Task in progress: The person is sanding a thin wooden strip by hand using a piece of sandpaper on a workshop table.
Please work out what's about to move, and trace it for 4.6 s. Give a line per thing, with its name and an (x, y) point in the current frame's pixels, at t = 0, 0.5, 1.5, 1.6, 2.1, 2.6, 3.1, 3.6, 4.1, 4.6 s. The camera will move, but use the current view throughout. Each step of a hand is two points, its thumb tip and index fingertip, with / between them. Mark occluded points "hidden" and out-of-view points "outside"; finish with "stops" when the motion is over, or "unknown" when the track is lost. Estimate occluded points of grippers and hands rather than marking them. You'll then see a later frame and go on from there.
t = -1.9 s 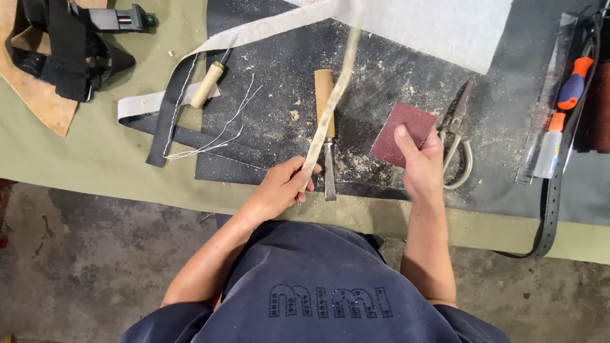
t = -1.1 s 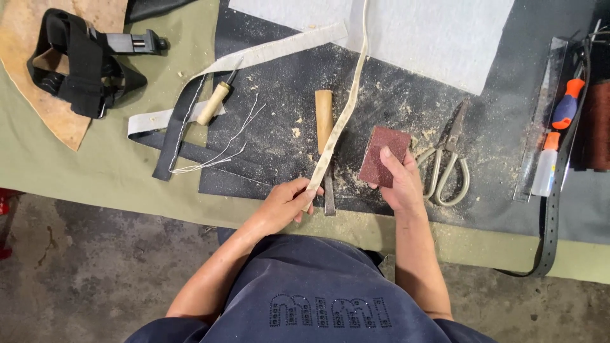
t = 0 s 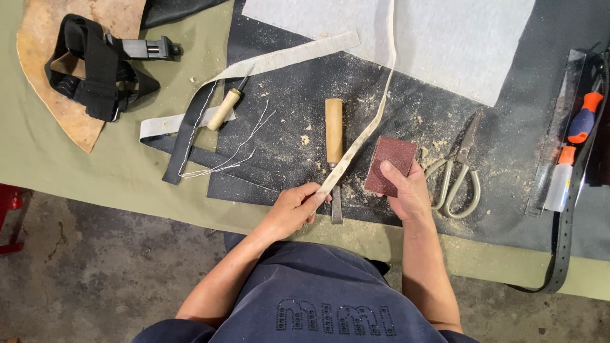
thin pale wooden strip: (381, 109) (380, 110) (406, 119) (409, 119) (411, 120) (407, 118) (391, 134) (402, 134) (387, 126) (369, 146)
reddish-brown sandpaper: (390, 166) (390, 167) (348, 186) (357, 174) (364, 165) (351, 176) (417, 131) (346, 185) (367, 162) (401, 144)
left hand: (321, 194)/(326, 202) (321, 194)/(327, 202) (322, 194)/(324, 209) (316, 195)/(321, 208) (327, 176)/(327, 188) (326, 182)/(327, 201) (307, 193)/(310, 212) (314, 197)/(317, 216) (310, 194)/(304, 206) (297, 196)/(300, 209)
right hand: (383, 161)/(390, 152) (382, 162)/(390, 153) (329, 184)/(335, 176) (341, 170)/(347, 160) (345, 161)/(356, 154) (331, 177)/(340, 164) (404, 118)/(409, 117) (332, 184)/(335, 171) (346, 156)/(354, 147) (381, 149)/(384, 144)

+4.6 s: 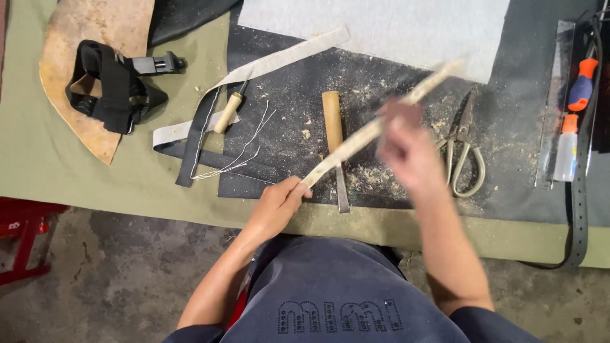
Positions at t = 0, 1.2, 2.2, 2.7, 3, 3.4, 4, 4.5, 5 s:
thin pale wooden strip: (367, 133) (348, 125) (332, 165) (327, 170) (340, 172) (354, 152) (356, 154) (315, 175) (310, 175)
reddish-brown sandpaper: (398, 129) (379, 139) (355, 153) (355, 155) (418, 120) (339, 187) (340, 188) (377, 161) (437, 115)
left hand: (303, 187)/(306, 200) (303, 188)/(308, 200) (291, 208)/(298, 217) (321, 189)/(319, 180) (309, 200)/(308, 213) (320, 189)/(318, 198) (320, 191)/(320, 208) (301, 191)/(310, 207) (289, 199)/(296, 216)
right hand: (379, 134)/(382, 130) (373, 163)/(371, 166) (341, 153)/(344, 142) (337, 156)/(344, 144) (406, 118)/(420, 114) (318, 190)/(327, 171) (324, 195)/(328, 175) (350, 168)/(369, 147) (426, 106)/(458, 115)

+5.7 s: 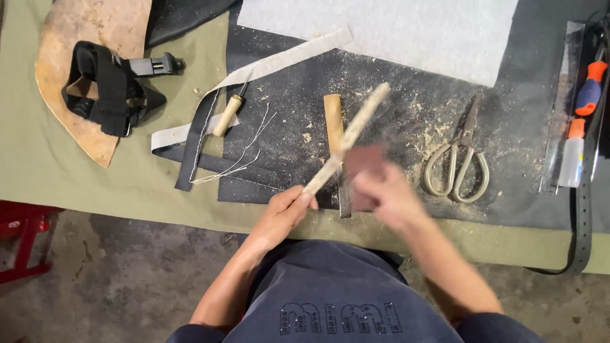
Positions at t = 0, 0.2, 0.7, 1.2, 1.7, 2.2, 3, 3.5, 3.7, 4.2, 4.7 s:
thin pale wooden strip: (325, 173) (340, 175) (355, 163) (332, 167) (332, 178) (337, 178) (336, 171) (314, 145) (322, 130) (364, 144) (324, 146)
reddish-brown sandpaper: (365, 176) (382, 153) (422, 120) (537, 99) (355, 165) (491, 86) (381, 141) (387, 148) (347, 196) (338, 174) (474, 61)
left hand: (307, 195)/(315, 210) (315, 197)/(315, 212) (298, 208)/(302, 222) (282, 209)/(287, 222) (310, 198)/(312, 214) (281, 220)/(286, 235) (289, 217)/(296, 231) (288, 192)/(300, 210) (301, 184)/(312, 177) (310, 192)/(316, 200) (266, 202)/(274, 209)
right hand: (354, 182)/(370, 167) (367, 149)/(372, 136) (412, 112)/(421, 106) (537, 86)/(531, 86) (337, 161)/(341, 165) (483, 69)/(488, 68) (362, 132)/(374, 127) (359, 165)/(371, 146) (328, 206)/(333, 177) (320, 175)/(325, 164) (458, 47)/(478, 43)

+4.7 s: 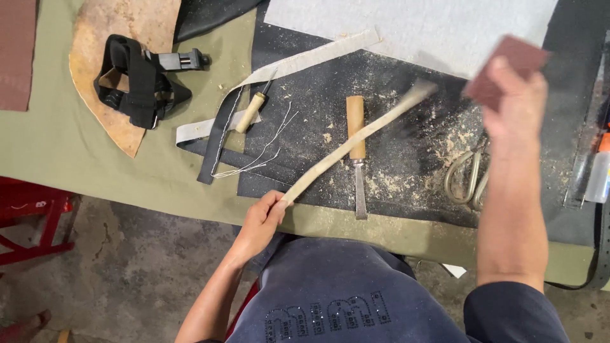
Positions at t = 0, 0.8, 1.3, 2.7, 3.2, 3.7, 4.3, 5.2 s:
thin pale wooden strip: (343, 150) (353, 158) (343, 165) (338, 180) (360, 155) (347, 176) stops
reddish-brown sandpaper: (505, 72) (383, 141) (522, 75) (486, 72) (350, 205) (424, 125) (479, 112) (367, 171)
wooden-handled chisel: (357, 156) (369, 141) (380, 141) stops
left hand: (283, 202)/(291, 209) (291, 215)/(300, 220) (288, 218)/(283, 230) (273, 230)/(279, 243) (314, 202)/(323, 216) (271, 236)/(278, 251) (333, 191)/(339, 205) (342, 180)/(343, 203)
right hand: (490, 57)/(510, 53) (362, 135)/(376, 128) (510, 62)/(510, 66) (475, 63)/(484, 56) (330, 217)/(334, 195) (409, 121)/(421, 106) (467, 100)/(477, 87) (344, 171)/(351, 158)

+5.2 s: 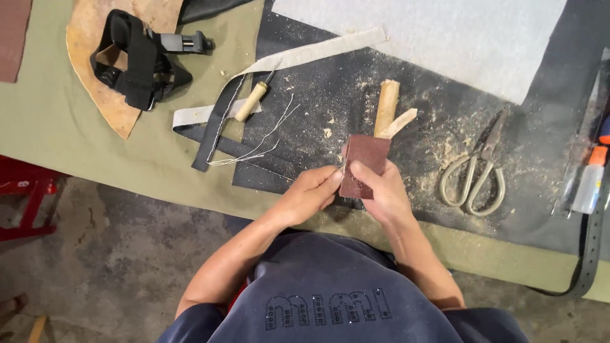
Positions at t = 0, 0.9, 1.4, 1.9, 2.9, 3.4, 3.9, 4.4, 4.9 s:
thin pale wooden strip: (343, 170) (353, 167) (355, 170) (350, 168) (349, 167) (339, 163) (359, 173) (347, 169) (346, 175)
reddish-brown sandpaper: (365, 167) (385, 155) (379, 169) (489, 104) (374, 163) (466, 116) (419, 132) (376, 163) (447, 117)
left hand: (340, 175)/(339, 197) (348, 177)/(355, 194) (351, 176)/(351, 201) (335, 187)/(343, 204) (343, 172)/(346, 196) (321, 182)/(330, 202) (343, 190)/(347, 208) (340, 178)/(344, 197) (325, 190)/(330, 210)
right hand: (342, 165)/(350, 153) (367, 148)/(378, 141) (356, 167)/(365, 152) (487, 92)/(488, 91) (354, 160)/(361, 149) (460, 99)/(471, 100) (405, 125)/(415, 114) (359, 160)/(369, 143) (422, 112)/(433, 106)

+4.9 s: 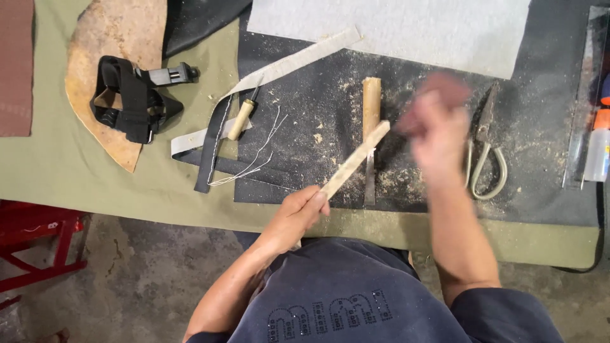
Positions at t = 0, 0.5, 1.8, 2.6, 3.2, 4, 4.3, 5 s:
thin pale wooden strip: (339, 177) (334, 176) (349, 180) (350, 178) (353, 179) (344, 178) (347, 180) (346, 172)
reddish-brown sandpaper: (431, 106) (359, 166) (427, 126) (369, 177) (404, 148) (398, 143) (393, 149) (377, 180)
left hand: (320, 195)/(328, 214) (327, 182)/(333, 201) (332, 200)/(336, 215) (347, 186)/(349, 199) (339, 193)/(344, 207) (331, 190)/(336, 204) (332, 191)/(338, 203) (335, 183)/(338, 196)
right hand: (405, 105)/(416, 97) (338, 166)/(347, 154) (410, 119)/(415, 112) (357, 177)/(361, 158) (398, 147)/(402, 134) (383, 139)/(386, 127) (383, 145)/(389, 138) (356, 180)/(364, 163)

